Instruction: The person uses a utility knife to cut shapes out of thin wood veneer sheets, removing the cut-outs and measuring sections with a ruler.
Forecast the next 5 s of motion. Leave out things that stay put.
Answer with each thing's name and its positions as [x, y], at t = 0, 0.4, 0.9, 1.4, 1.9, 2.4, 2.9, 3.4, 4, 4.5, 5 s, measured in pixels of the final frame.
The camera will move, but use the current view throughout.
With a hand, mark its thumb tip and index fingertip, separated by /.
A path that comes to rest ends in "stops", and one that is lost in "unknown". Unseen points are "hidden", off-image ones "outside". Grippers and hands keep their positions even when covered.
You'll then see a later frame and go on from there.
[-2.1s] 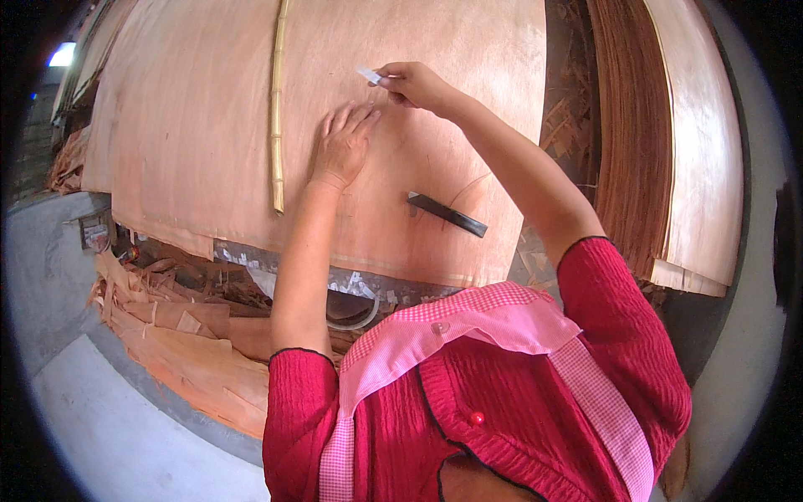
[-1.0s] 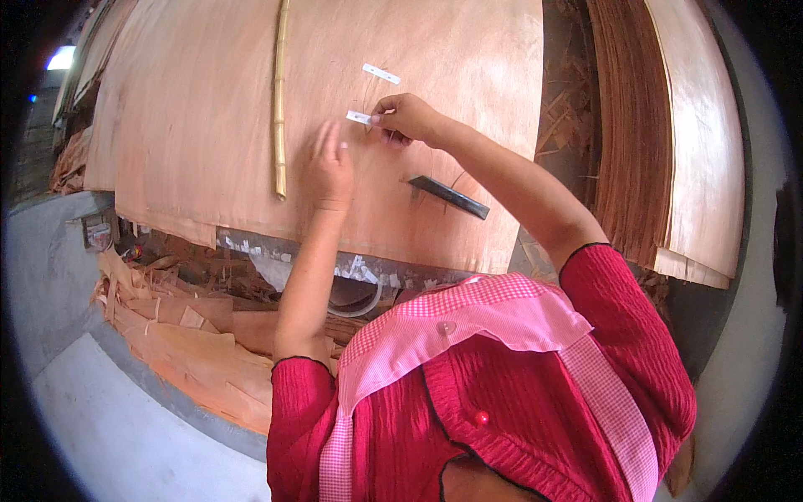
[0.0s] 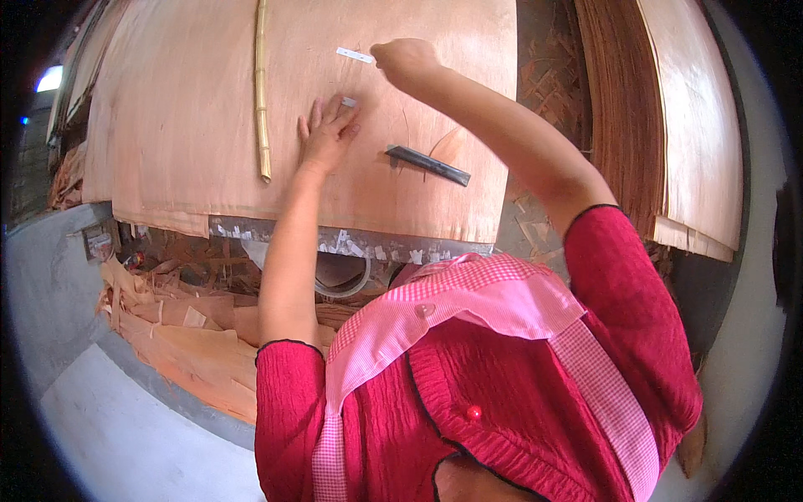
black utility knife: [429, 166] [415, 161] [467, 131] [449, 133] [414, 100] [414, 94] [472, 149] [473, 154] [474, 155] [446, 143] [420, 100]
leaf-shaped veneer patch: [447, 147] [447, 147] [437, 153] [434, 162] [397, 139] [399, 133] [399, 136] [398, 136] [405, 133] [399, 150] [394, 136]
short white tape piece: hidden hidden hidden hidden hidden hidden [451, 130] [449, 135] [450, 137] [429, 124] [408, 110]
left hand: [348, 124]/[346, 106] [381, 164]/[377, 152] [387, 136]/[381, 136] [418, 174]/[419, 156] [396, 161]/[392, 163] [394, 173]/[397, 147] [387, 171]/[397, 145] [387, 165]/[395, 144] [408, 150]/[397, 134] [392, 140]/[392, 139] [377, 162]/[384, 148]
right hand: [388, 77]/[384, 74] [430, 166]/[423, 135] [463, 147]/[472, 107] [452, 157]/[442, 100] [407, 124]/[429, 82] [402, 119]/[428, 83] [452, 134]/[448, 128] [453, 140]/[450, 140] [453, 139]/[451, 141] [416, 135]/[424, 130] [403, 120]/[416, 110]

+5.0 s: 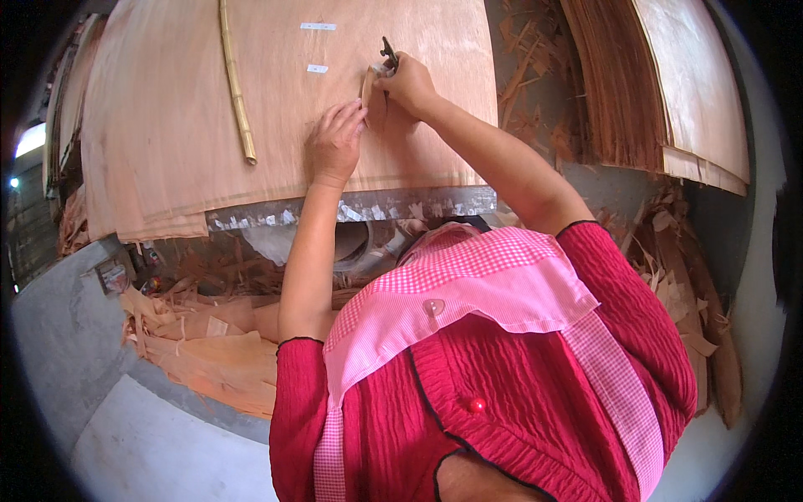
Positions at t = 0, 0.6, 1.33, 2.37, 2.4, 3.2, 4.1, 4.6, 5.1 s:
black utility knife: [390, 56] [389, 56] [443, 93] [380, 48] [380, 47] [441, 66] [381, 151] stops
short white tape piece: [380, 69] [382, 68] [412, 79] [366, 71] [367, 69] [375, 71] [375, 71] [375, 71] [384, 71]
left hand: [358, 125]/[363, 110] [370, 128]/[369, 112] [376, 127]/[379, 96] [376, 124]/[385, 95] [377, 123]/[386, 95] [344, 140]/[343, 107] [362, 137]/[373, 111] [360, 138]/[371, 113] [373, 73]/[372, 74]
right hand: [378, 80]/[389, 68] [379, 79]/[389, 68] [418, 84]/[414, 83] [379, 73]/[388, 76] [378, 72]/[388, 75] [417, 71]/[423, 70] [393, 152]/[381, 130] [386, 154]/[377, 122] [384, 149]/[375, 128]

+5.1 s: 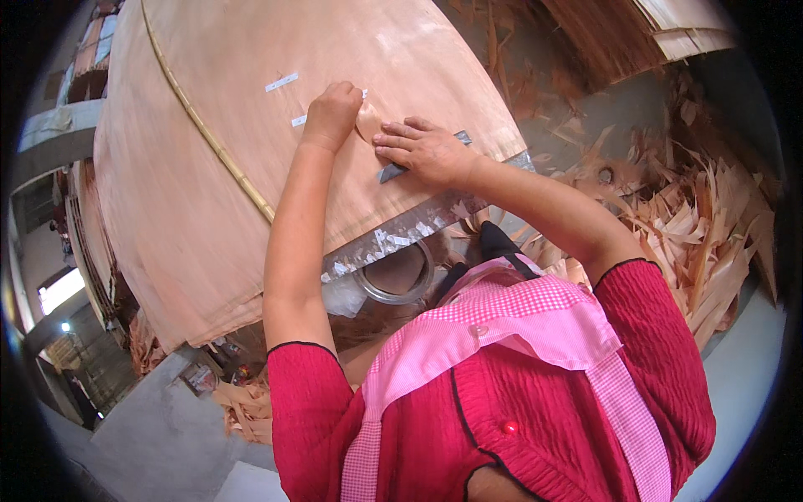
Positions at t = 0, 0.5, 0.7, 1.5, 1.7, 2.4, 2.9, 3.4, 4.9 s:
black utility knife: [399, 168] [399, 168] [399, 168] [399, 168] [399, 168] [399, 168] [399, 168] [399, 168] [512, 246]
left hand: [355, 100]/[355, 101] [356, 93]/[354, 89] [360, 96]/[356, 93] [359, 118]/[338, 104] [358, 118]/[340, 102] [368, 130]/[364, 111] [369, 129]/[365, 108] [364, 121]/[365, 98] [339, 263]/[330, 264]
right hand: [401, 166]/[383, 149] [401, 168]/[386, 150] [398, 170]/[385, 152] [396, 176]/[384, 153] [395, 177]/[385, 153] [402, 172]/[387, 153] [399, 173]/[386, 151] [400, 174]/[384, 151] [490, 232]/[487, 221]

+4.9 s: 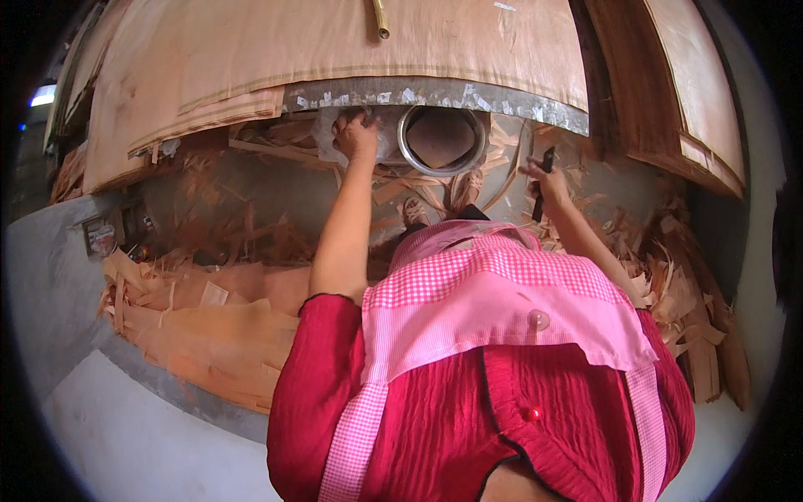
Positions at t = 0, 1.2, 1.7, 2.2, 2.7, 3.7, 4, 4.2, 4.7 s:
black utility knife: [543, 183] [534, 193] [555, 149] [472, 125] [450, 150] [529, 61] [519, 62] [517, 65] [574, 6]
long white tape strip: hidden [515, 186] [463, 137] [410, 147] [342, 165] [531, 84] [499, 72] [567, 106] [566, 15]
left hand: [372, 121]/[361, 118] [486, 221]/[500, 174] [431, 150]/[429, 155] [419, 152]/[415, 159] [385, 196]/[378, 193] [475, 64]/[464, 66] [469, 65]/[460, 65] [506, 87]/[494, 68] [456, 45]/[424, 42]
right hand: [530, 164]/[527, 159] [530, 205]/[525, 202] [546, 126]/[533, 121] [443, 119]/[441, 113] [444, 165]/[427, 143] [523, 77]/[528, 87] [514, 77]/[521, 87] [512, 79]/[517, 89] [577, 16]/[578, 23]

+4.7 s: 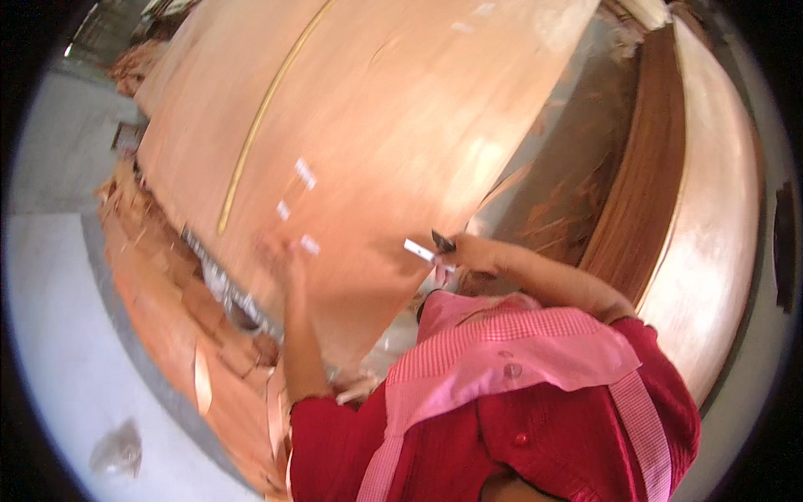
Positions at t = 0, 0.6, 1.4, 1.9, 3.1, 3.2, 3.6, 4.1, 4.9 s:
black utility knife: [444, 243] [493, 67] [444, 44] [437, 46] [387, 73] [382, 73] [400, 78] [409, 40] [523, 40]
long white tape strip: [422, 252] [493, 81] [464, 71] [463, 75] [441, 101] [441, 103] [416, 100] [462, 76] [506, 38]
left hand: [294, 237]/[263, 229] [383, 74]/[385, 65] [405, 70]/[396, 58] [406, 72]/[397, 60] [387, 99]/[370, 81] [383, 102]/[368, 84] [379, 105]/[371, 87] [401, 65]/[391, 50] [433, 77]/[423, 59]
right hand: [436, 259]/[439, 265] [468, 67]/[469, 73] [423, 41]/[426, 46] [413, 44]/[417, 49] [380, 85]/[386, 89] [379, 85]/[385, 89] [389, 85]/[392, 91] [401, 49]/[413, 55] [519, 44]/[514, 38]

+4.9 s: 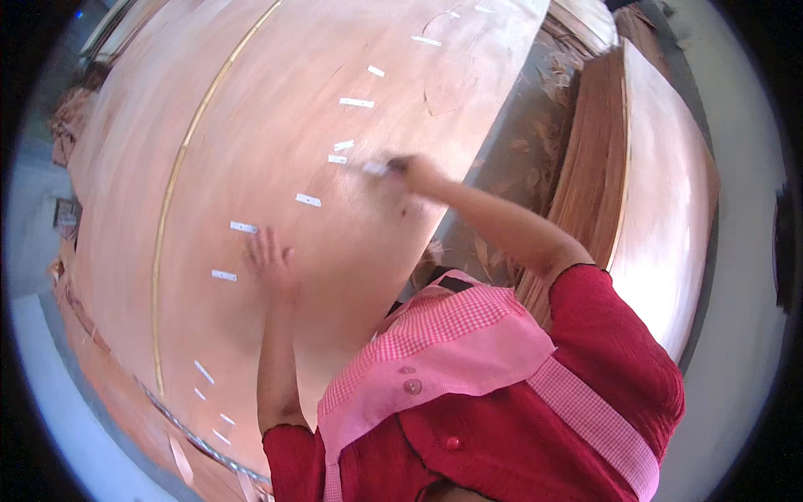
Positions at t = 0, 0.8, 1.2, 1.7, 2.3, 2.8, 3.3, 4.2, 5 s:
black utility knife: [399, 166] [455, 144] [349, 176] [350, 214] [282, 388] [288, 377] [281, 394] [173, 360] [133, 354]
bamboo stick: [181, 157] [181, 157] [181, 157] [181, 157] [181, 157] [181, 157] [181, 157] [141, 288] [92, 310]
large wood veneer sheet: [276, 169] [276, 169] [276, 169] [276, 169] [276, 169] [276, 169] [276, 169] [276, 169] [154, 266]
long white tape strip: [375, 168] [467, 161] [373, 207] [374, 232] [326, 485] [261, 486] hidden hidden hidden
left hand: [287, 250]/[273, 230] [325, 240]/[294, 233] [337, 206]/[320, 192] [345, 240]/[346, 231] [326, 483]/[326, 480] [256, 464]/[256, 464] [244, 450]/[234, 437] [167, 410]/[166, 403] [113, 294]/[107, 287]
right hand: [391, 176]/[389, 163] [446, 156]/[449, 161] [340, 191]/[351, 199] [355, 231]/[364, 234] [281, 382]/[262, 380] [285, 372]/[261, 376] [281, 389]/[260, 381] [170, 366]/[177, 355] [132, 360]/[139, 362]

